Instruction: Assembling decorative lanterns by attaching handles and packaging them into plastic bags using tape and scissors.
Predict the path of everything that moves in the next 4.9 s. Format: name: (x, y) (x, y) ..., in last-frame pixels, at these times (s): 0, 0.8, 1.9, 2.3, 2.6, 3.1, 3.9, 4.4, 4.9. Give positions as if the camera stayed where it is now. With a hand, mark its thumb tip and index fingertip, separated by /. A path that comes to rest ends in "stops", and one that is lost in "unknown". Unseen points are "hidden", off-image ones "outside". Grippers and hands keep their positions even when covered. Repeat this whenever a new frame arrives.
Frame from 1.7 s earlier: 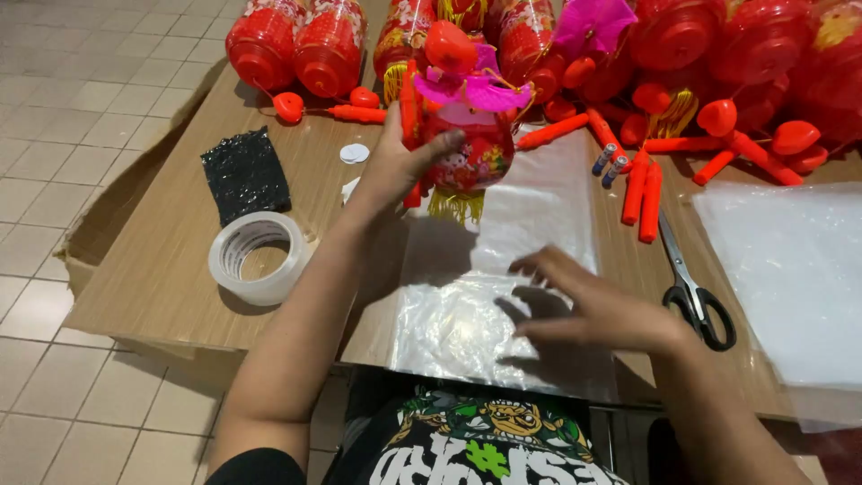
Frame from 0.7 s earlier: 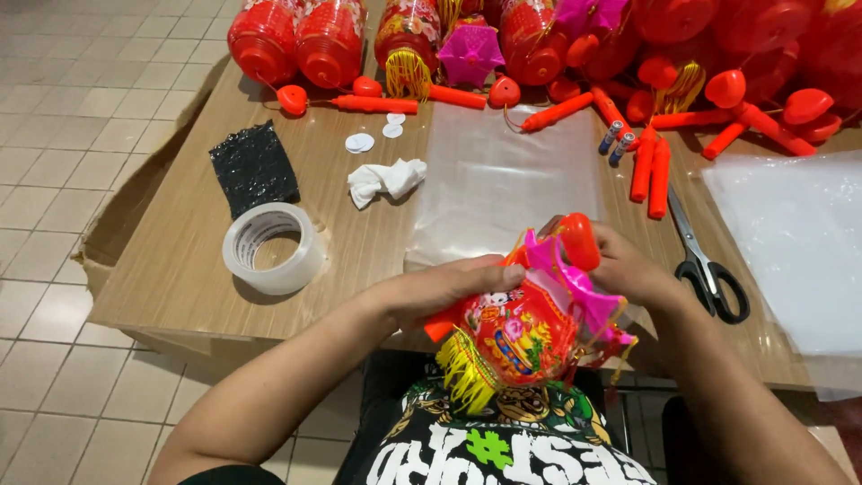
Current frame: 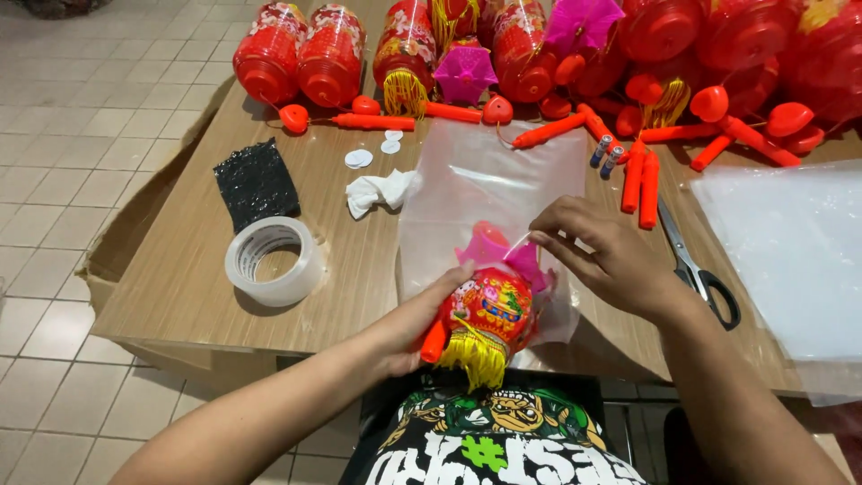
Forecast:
small red lantern with pink top and handle: (493, 302) (509, 244) (528, 175) (539, 170) (533, 170) (538, 171) (525, 179) stops
clear plastic bag: (493, 222) (502, 234) (511, 227) (511, 225) (510, 225) (508, 222) (497, 238) stops
left hand: (483, 253)/(504, 294) (499, 208)/(480, 221) (529, 210)/(531, 169) (534, 185)/(531, 149) (510, 250)/(479, 223) (512, 207)/(491, 190) (454, 266)/(462, 240) (418, 266)/(427, 256) (471, 249)/(484, 232)
right hand: (539, 237)/(528, 239) (521, 264)/(506, 269) (526, 253)/(511, 266) (540, 243)/(521, 258) (533, 251)/(520, 265) (522, 256)/(511, 268) (525, 292)/(506, 268) (558, 283)/(532, 262) (558, 243)/(538, 227)

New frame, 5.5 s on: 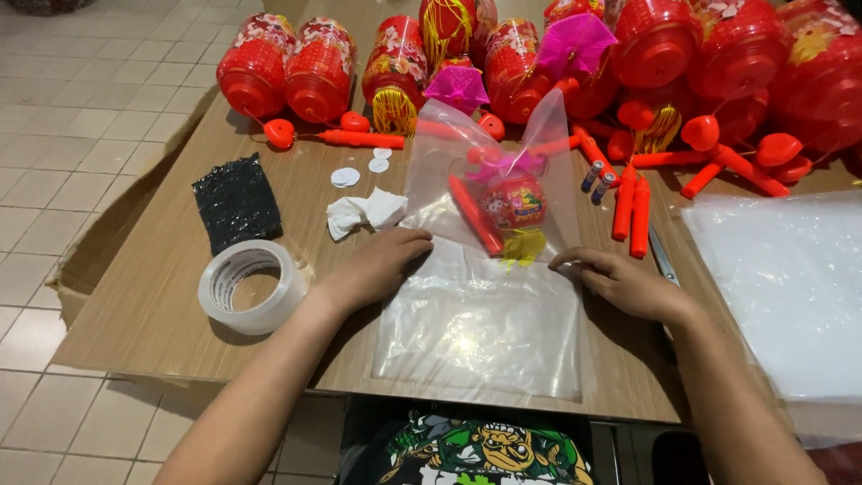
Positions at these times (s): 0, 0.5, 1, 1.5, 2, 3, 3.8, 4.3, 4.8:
clear plastic bag: (485, 263) (488, 263) (485, 261) (484, 263) (480, 263) (503, 237) (499, 213) stops
left hand: (404, 255)/(430, 248) (402, 267)/(409, 259) (391, 280)/(411, 274) (382, 271)/(409, 255) (376, 271)/(409, 259) (409, 265)/(429, 261) (408, 231)/(402, 230) (479, 250)/(480, 213) (498, 215)/(483, 171)
right hand: (572, 267)/(548, 258) (588, 298)/(569, 290) (589, 295)/(566, 284) (585, 292)/(558, 280) (579, 292)/(560, 277) (597, 291)/(585, 272) (601, 245)/(603, 237) (566, 238)/(580, 209) (525, 209)/(543, 168)

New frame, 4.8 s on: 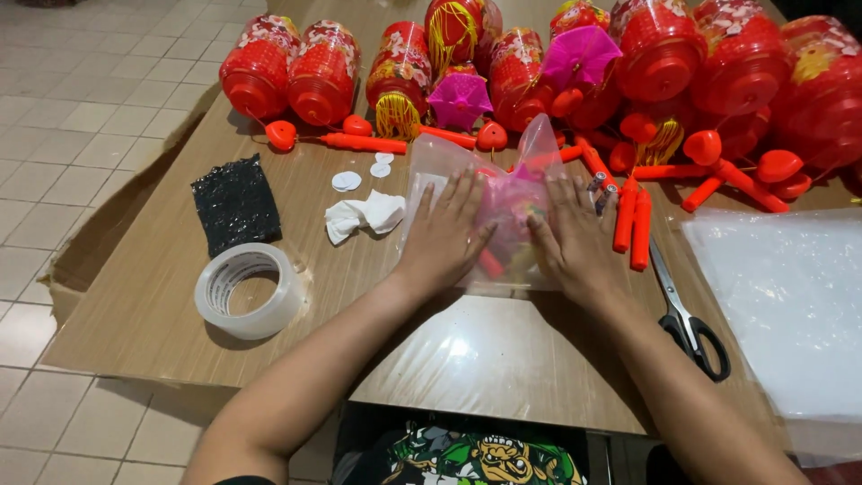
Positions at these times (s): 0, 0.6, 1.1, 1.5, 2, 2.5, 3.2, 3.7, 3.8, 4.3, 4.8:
roll of clear tape: (246, 290) (246, 290) (248, 288) (309, 284) (384, 297) (376, 309) (376, 318) (376, 318) (376, 318) (365, 323) (371, 318)
left hand: (498, 225)/(484, 181) (418, 208)/(406, 161) (300, 318)/(273, 292) (303, 327)/(301, 300) (388, 329)/(360, 307) (387, 270)/(384, 262) (365, 229)/(383, 251) (373, 251)/(381, 238) (373, 254)/(381, 240) (353, 258)/(386, 262) (269, 238)/(360, 226)
right hand: (526, 220)/(544, 180) (666, 168)/(681, 140) (493, 255)/(492, 211) (415, 305)/(406, 264) (400, 322)/(393, 304) (384, 342)/(381, 324) (385, 349)/(386, 335) (386, 350)/(387, 327) (389, 345)/(392, 306) (371, 272)/(363, 255) (371, 259)/(365, 262)

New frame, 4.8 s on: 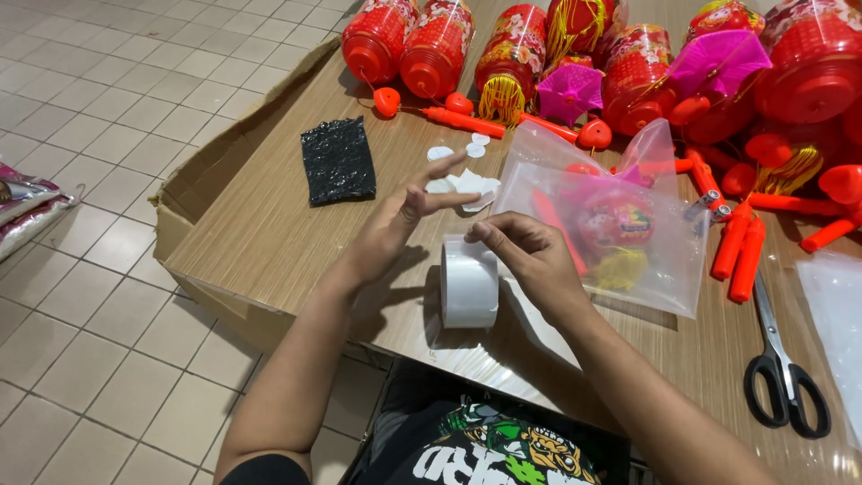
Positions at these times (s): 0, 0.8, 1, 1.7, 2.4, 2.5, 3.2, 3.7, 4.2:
black-handled scissors: (777, 356) (777, 356) (777, 356) (770, 355) (706, 319) (691, 310) (584, 251) (569, 236) (569, 236)
left hand: (416, 184)/(484, 192) (407, 199)/(492, 225) (397, 198)/(489, 223) (404, 200)/(489, 213) (403, 183)/(494, 210) (404, 181)/(493, 209) (408, 186)/(489, 219) (408, 182)/(490, 220) (407, 178)/(485, 225)
right hand: (479, 227)/(470, 230) (463, 240)/(479, 204) (525, 252)/(537, 216) (760, 383)/(791, 368) (816, 416)/(850, 403) (798, 411)/(842, 378) (595, 309)/(598, 246) (588, 284)/(584, 225) (593, 269)/(592, 230)

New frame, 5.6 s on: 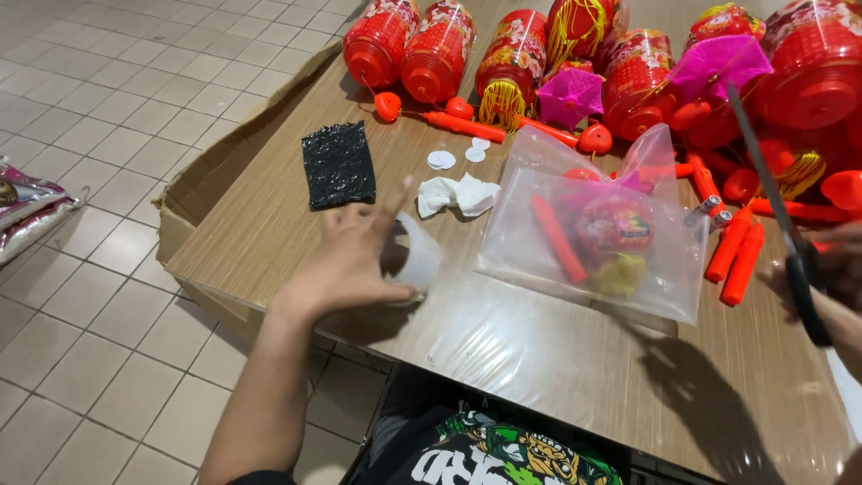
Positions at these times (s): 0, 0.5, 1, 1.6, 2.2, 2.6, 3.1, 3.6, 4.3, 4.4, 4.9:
clear plastic bag: (595, 229) (595, 229) (595, 229) (595, 229) (615, 219) (609, 220) (607, 218) (604, 215) (604, 211) (603, 212) (596, 212)
roll of clear tape: (408, 256) (376, 250) stops
black-handled scissors: (792, 242) (823, 378) (784, 375) (812, 377) stops
left hand: (423, 298)/(409, 175) (397, 273)/(393, 178) (545, 299)/(549, 204) (604, 361)/(626, 268) (584, 287)/(578, 202) (586, 266)/(587, 189) (587, 263)/(582, 190) (585, 260)/(579, 188) (582, 256)/(576, 186) (578, 252)/(571, 184) (516, 104)/(520, 96)
right hand: (765, 274)/(778, 270) (814, 404)/(840, 401) (777, 401)/(809, 394) (637, 275)/(636, 265) (685, 198)/(703, 174) (634, 199)/(644, 171) (627, 202)/(638, 172) (623, 195)/(639, 165) (643, 162)/(662, 134) (659, 154)/(671, 133) (658, 203)/(668, 189)

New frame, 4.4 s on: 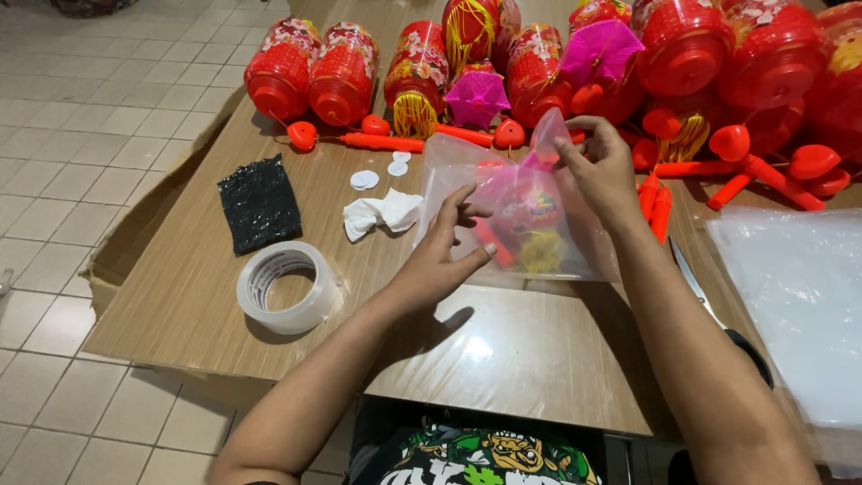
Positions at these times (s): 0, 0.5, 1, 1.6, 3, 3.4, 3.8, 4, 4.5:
white round sticker: (364, 179) (364, 179) (364, 179) (374, 173) (384, 177) (385, 164) (400, 163) stops
left hand: (492, 252)/(475, 187) (402, 122)/(405, 113) (369, 187)/(357, 172) (374, 183)/(372, 167) (385, 187)/(378, 174) (376, 167)/(374, 159) (383, 156)/(389, 153) (388, 156)/(391, 140) (377, 191)/(368, 178)
right hand: (556, 144)/(562, 122) (560, 191)/(567, 176) (558, 209)/(568, 195) (565, 206)/(574, 193) stops

